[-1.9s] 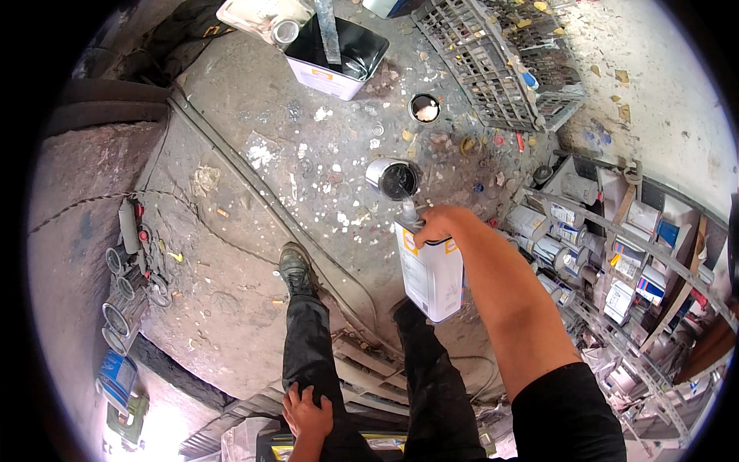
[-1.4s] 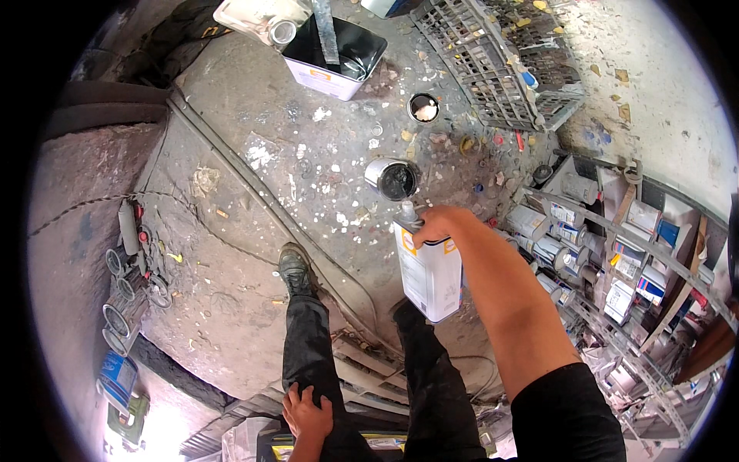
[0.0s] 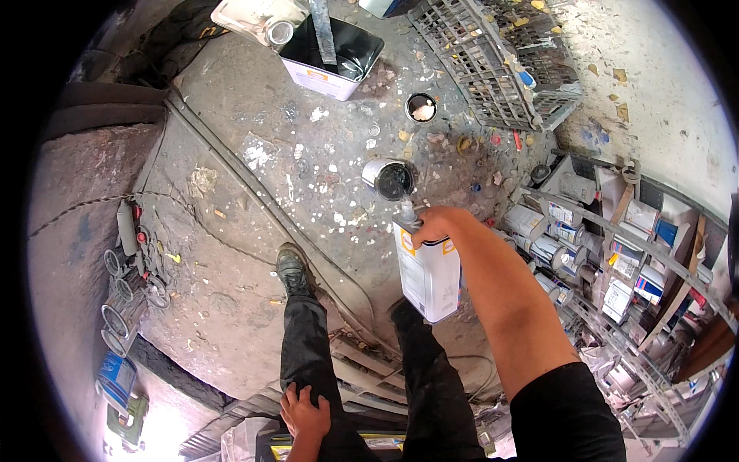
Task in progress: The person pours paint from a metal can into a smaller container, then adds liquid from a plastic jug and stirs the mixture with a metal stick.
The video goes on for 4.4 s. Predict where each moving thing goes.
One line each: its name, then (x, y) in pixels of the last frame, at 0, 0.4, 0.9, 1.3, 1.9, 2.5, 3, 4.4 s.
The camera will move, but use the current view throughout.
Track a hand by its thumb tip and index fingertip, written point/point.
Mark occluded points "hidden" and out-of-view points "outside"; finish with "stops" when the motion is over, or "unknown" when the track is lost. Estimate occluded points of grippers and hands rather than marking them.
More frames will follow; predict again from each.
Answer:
white rectangular tin with orange logo and spout: (427, 267) (427, 267) (427, 267) (426, 267) (419, 251) (475, 248) (516, 220) (508, 218)
right hand: (418, 244)/(430, 234) (418, 244)/(430, 235) (418, 246)/(429, 233) (418, 246)/(429, 234) (428, 259)/(433, 220) (475, 274)/(504, 249) (513, 232)/(538, 225) (409, 351)/(406, 340)

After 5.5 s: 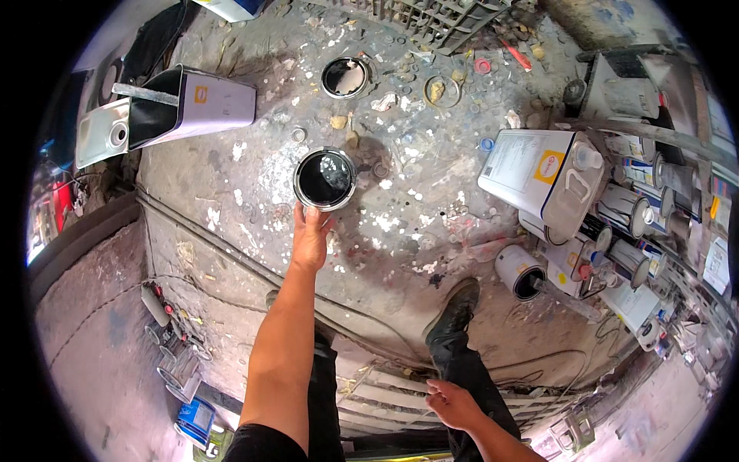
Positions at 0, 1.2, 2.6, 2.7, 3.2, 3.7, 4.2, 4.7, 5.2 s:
round paint can with blue and white label: (326, 179) (54, 268) (99, 183) (98, 177) (91, 169) (85, 170) (75, 168) (65, 163) (55, 156)
flat metal stirring stick: (146, 95) (146, 95) (110, 82) (106, 77) (96, 67) (99, 62) (100, 63) (106, 63) (106, 65)
left hand: (312, 207)/(307, 195) (73, 309)/(94, 260) (107, 210)/(120, 224) (107, 198)/(119, 221) (108, 172)/(105, 213) (113, 159)/(91, 206) (114, 156)/(79, 198) (115, 153)/(66, 182) (112, 153)/(57, 170)
right hand: (427, 399)/(430, 382) (359, 326)/(368, 299) (109, 74)/(116, 63) (106, 70)/(112, 60) (100, 58)/(103, 50) unknown

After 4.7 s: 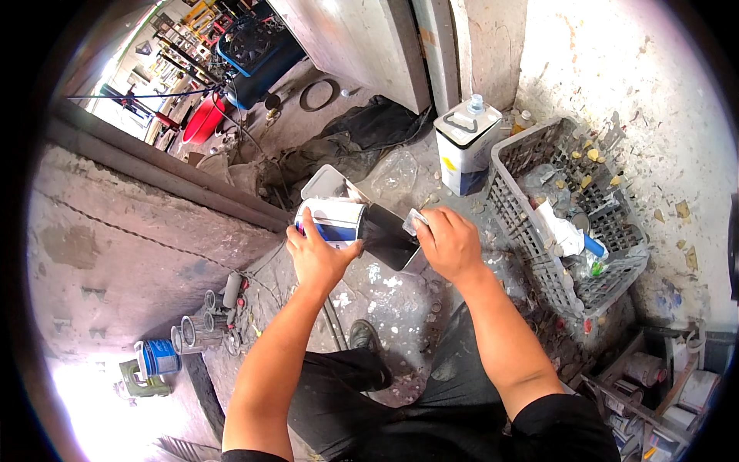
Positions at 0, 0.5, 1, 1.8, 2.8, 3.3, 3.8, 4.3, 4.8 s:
round paint can with blue and white label: (331, 224) (336, 218) (338, 215) (324, 220) (287, 224) (293, 224) (301, 222) (310, 219) (331, 214)
flat metal stirring stick: (413, 223) (411, 223) (410, 225) (395, 230) (383, 239) (385, 239) (385, 231) (393, 223) (397, 223)
left hand: (354, 244)/(301, 210) (356, 247)/(310, 203) (358, 250)/(311, 203) (317, 238)/(285, 231) (266, 250)/(267, 239) (274, 244)/(269, 247) (281, 248)/(267, 238) (320, 246)/(269, 228) (352, 248)/(300, 215)
right hand: (419, 223)/(423, 217) (418, 223)/(422, 217) (416, 225)/(421, 219) (398, 234)/(402, 227) (392, 241)/(393, 235) (391, 240)/(390, 232) (392, 234)/(393, 225) (397, 231)/(398, 223) (401, 230)/(402, 226)

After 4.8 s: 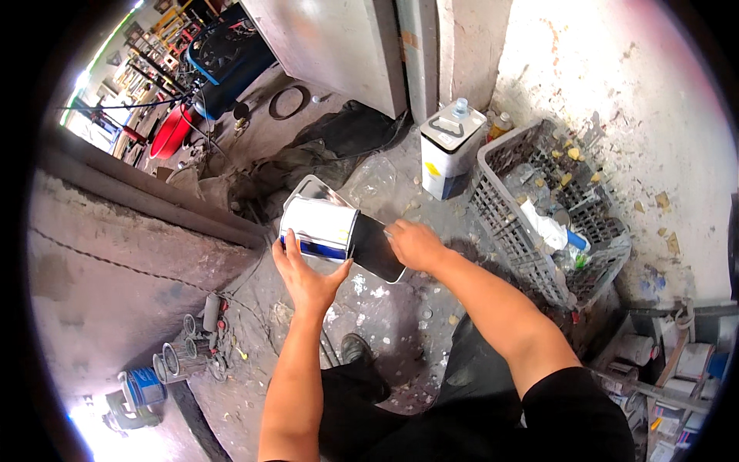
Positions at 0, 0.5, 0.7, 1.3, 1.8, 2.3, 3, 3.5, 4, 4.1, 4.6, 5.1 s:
flat metal stirring stick: (388, 233) (380, 243) (380, 241) (387, 233) (382, 249) (380, 248) (388, 249) (382, 249) (377, 246) (381, 233) (389, 234) (391, 244)

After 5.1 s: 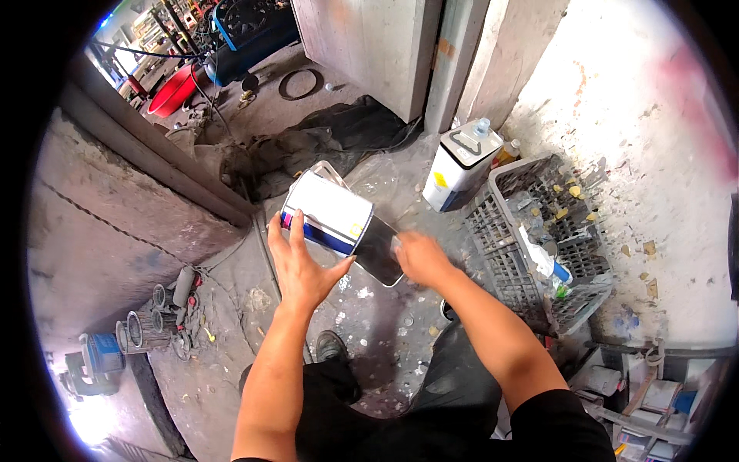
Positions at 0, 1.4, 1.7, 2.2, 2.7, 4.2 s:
round paint can with blue and white label: hidden (302, 220) (300, 214) (281, 221) (277, 220) (286, 215)
flat metal stirring stick: (395, 246) (392, 255) (393, 234) (393, 251) (389, 257) (384, 232)
right hand: (397, 248)/(398, 241) (396, 250)/(398, 245) (393, 239)/(395, 232) (394, 244)/(396, 238) (394, 251)/(396, 239) (390, 234)/(392, 227)

